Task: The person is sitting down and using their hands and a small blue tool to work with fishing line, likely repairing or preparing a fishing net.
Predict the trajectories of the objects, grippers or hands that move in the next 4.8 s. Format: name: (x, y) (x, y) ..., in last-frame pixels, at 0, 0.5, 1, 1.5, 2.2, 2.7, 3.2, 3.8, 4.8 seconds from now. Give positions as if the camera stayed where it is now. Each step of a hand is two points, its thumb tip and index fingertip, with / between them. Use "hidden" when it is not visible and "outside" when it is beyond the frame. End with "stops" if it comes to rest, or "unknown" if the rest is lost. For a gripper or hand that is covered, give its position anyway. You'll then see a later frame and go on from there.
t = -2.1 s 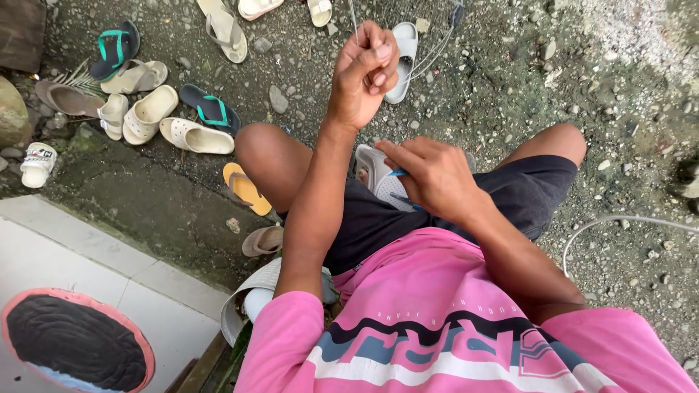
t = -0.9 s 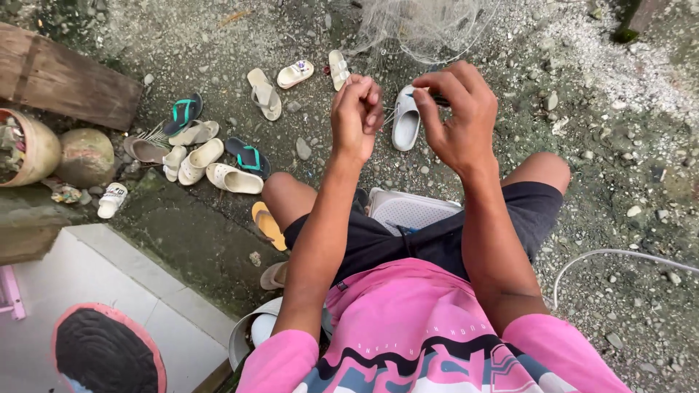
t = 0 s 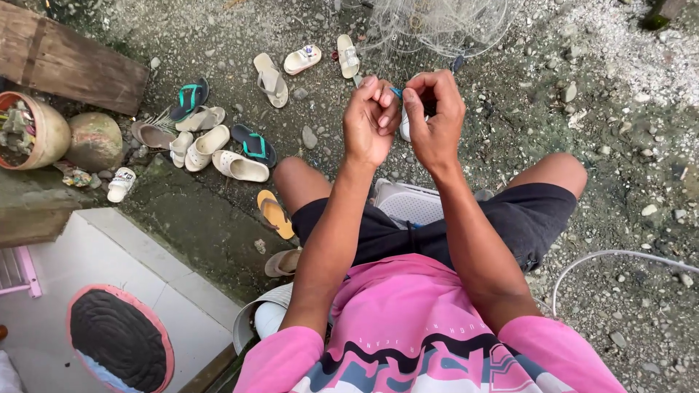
blue netting needle: (413, 96) (422, 106) (430, 115) (440, 102) (416, 122) (415, 162) (462, 128) (436, 110) (452, 125)
clear fishing net with weighted edge line: (384, 96) (397, 92) (394, 100) (390, 98) (393, 95) (391, 95) (383, 110) (396, 106) (410, 126)
left hand: (375, 82)/(376, 100) (393, 79)/(393, 92) (386, 78)/(380, 90) (387, 82)/(381, 92) (384, 73)/(382, 88) (392, 81)/(372, 89) (362, 81)/(363, 87) (383, 102)/(357, 90) (388, 105)/(374, 103)
right hand: (409, 88)/(411, 91) (417, 106)/(416, 97) (405, 124)/(414, 110) (433, 109)/(429, 84) (406, 117)/(408, 116) (398, 154)/(389, 137) (429, 116)/(427, 113) (415, 91)/(418, 95) (436, 102)/(439, 103)

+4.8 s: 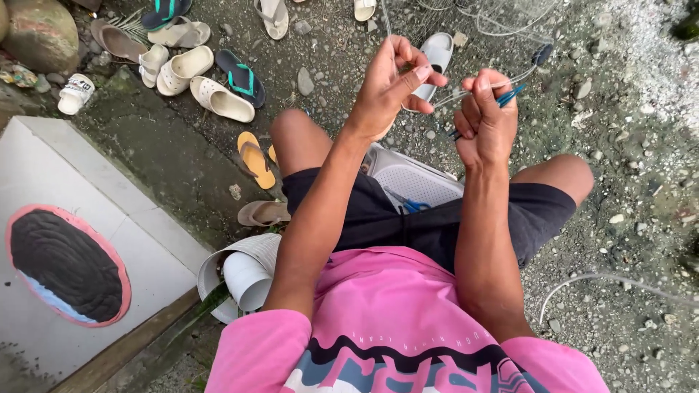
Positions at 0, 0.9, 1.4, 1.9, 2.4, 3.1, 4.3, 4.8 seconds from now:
blue netting needle: (491, 109) (503, 105) (501, 110) (506, 110) (541, 95) (471, 94) (455, 65) (442, 85)
clear fishing net with weighted edge line: (446, 100) (455, 96) (457, 101) (460, 101) (461, 103) (442, 93) (425, 75) (426, 74)
left hand: (429, 70)/(411, 63) (445, 85)/(421, 65) (442, 85)/(422, 66) (448, 85)/(432, 63) (454, 98)/(432, 71) (445, 103)/(423, 77) (426, 65)/(418, 73) (422, 77)/(411, 55)
right hand: (481, 77)/(482, 79) (487, 81)/(490, 80) (488, 83)/(489, 80) (491, 86)/(492, 81) (525, 95)/(522, 71) (464, 93)/(463, 92) (458, 57)/(457, 64) (399, 118)/(397, 110)

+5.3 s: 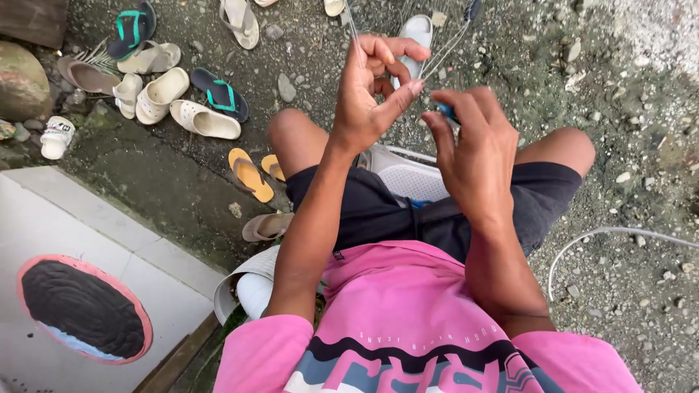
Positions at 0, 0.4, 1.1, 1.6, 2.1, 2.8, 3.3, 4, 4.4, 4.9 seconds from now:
blue netting needle: (447, 111) (432, 128) (427, 180) (450, 148) (478, 72) (490, 101) (483, 107) (488, 99) (490, 102) (489, 112)
clear fishing net with weighted edge line: (422, 80) (425, 73) (421, 89) (414, 100) (416, 93) (451, 85) (443, 96) (448, 87) (446, 83) (443, 93)
left hand: (420, 84)/(389, 67) (420, 81)/(383, 69) (414, 90)/(383, 82) (411, 104)/(381, 84) (410, 97)/(382, 83) (451, 76)/(455, 75) (440, 85)/(447, 87) (438, 72)/(446, 77) (440, 70)/(447, 76) (430, 83)/(440, 87)
right hand: (425, 114)/(435, 99) (399, 121)/(396, 117) (386, 155)/(384, 140) (407, 143)/(406, 136) (437, 67)/(439, 72) (450, 90)/(453, 89) (452, 101)/(444, 98) (459, 96)/(452, 92) (448, 90)/(446, 84) (444, 99)/(443, 95)

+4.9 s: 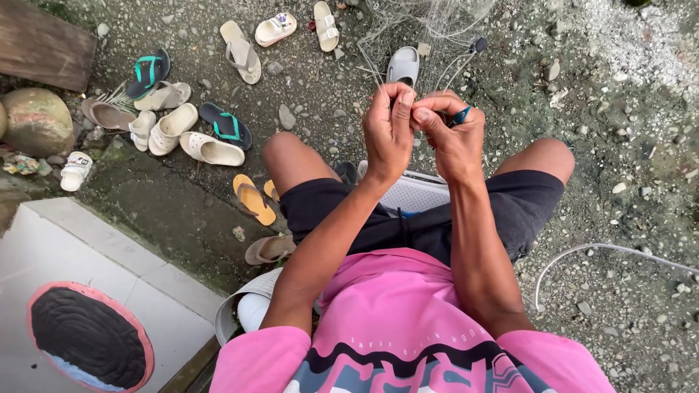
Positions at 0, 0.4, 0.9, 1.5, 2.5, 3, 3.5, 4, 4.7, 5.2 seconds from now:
blue netting needle: (458, 118) (470, 129) (413, 161) (488, 119) (445, 104) (427, 97) (381, 112) (394, 174) (425, 156) (445, 111)
clear fishing net with weighted edge line: (414, 104) (408, 128) (424, 123) (405, 135) (396, 114) (396, 96) (385, 104) (386, 127) (403, 128) (418, 117)
left hand: (400, 94)/(410, 98) (389, 91)/(398, 94) (419, 111)/(413, 88) (390, 90)/(394, 96) (394, 82)/(392, 100) (400, 89)/(395, 106) (385, 90)/(381, 101) (383, 105)/(376, 117) (401, 117)/(368, 132) (414, 106)/(384, 89)
right hand: (416, 109)/(416, 106) (431, 121)/(445, 92) (391, 151)/(400, 134) (487, 133)/(456, 89) (435, 95)/(440, 101) (421, 95)/(418, 78) (353, 151)/(345, 153) (400, 166)/(388, 144) (404, 145)/(403, 142) (448, 86)/(424, 82)

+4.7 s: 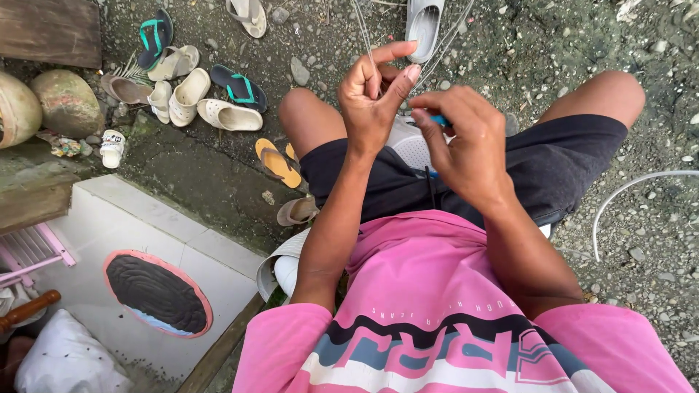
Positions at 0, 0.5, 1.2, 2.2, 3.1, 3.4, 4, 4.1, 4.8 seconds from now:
blue netting needle: (440, 120) (466, 57) (527, 67) (555, 69) (462, 172) (489, 120) (545, 86) (554, 84) (553, 87)
clear fishing net with weighted edge line: (415, 85) (433, 69) (464, 72) (480, 76) (445, 90) (437, 84) (477, 76) (481, 80) (465, 91)
left hand: (411, 71)/(374, 94) (427, 55)/(391, 37) (442, 40)/(451, 35) (458, 53)/(451, 46) (436, 80)/(419, 72) (424, 77)/(413, 65) (436, 15)/(443, 21) (435, 2)/(446, 31) (394, 37)/(410, 46)
right hand: (415, 109)/(413, 104) (468, 24)/(440, 21) (506, 45)/(510, 40) (528, 49)/(531, 44) (438, 136)/(431, 124) (456, 102)/(441, 98) (527, 55)/(524, 57) (535, 55)/(532, 59) (535, 62)/(532, 64)

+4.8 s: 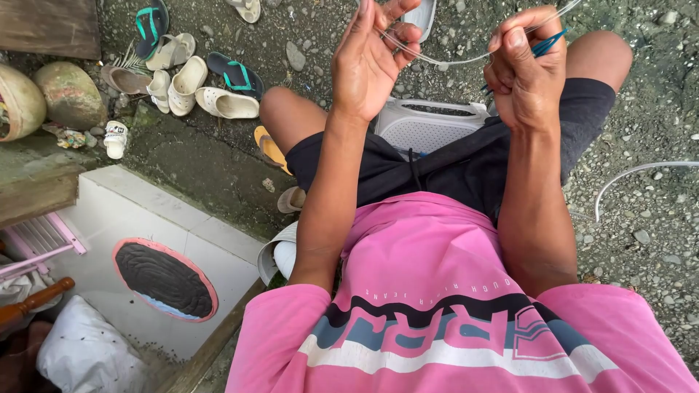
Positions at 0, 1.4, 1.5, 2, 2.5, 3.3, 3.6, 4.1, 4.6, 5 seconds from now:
blue netting needle: (532, 56) (438, 20) (430, 16) (323, 28) (297, 23) (287, 25) (291, 21) (283, 20) (416, 140) outside
clear fishing net with weighted edge line: (443, 63) (399, 26) (396, 23) (376, 34) (364, 37) (369, 4) (374, 7) (359, 11) (380, 15) (367, 21)
blue-handled scissors: (417, 153) (417, 153) (417, 153) (417, 153) (422, 121) outside outside (414, 155) stops

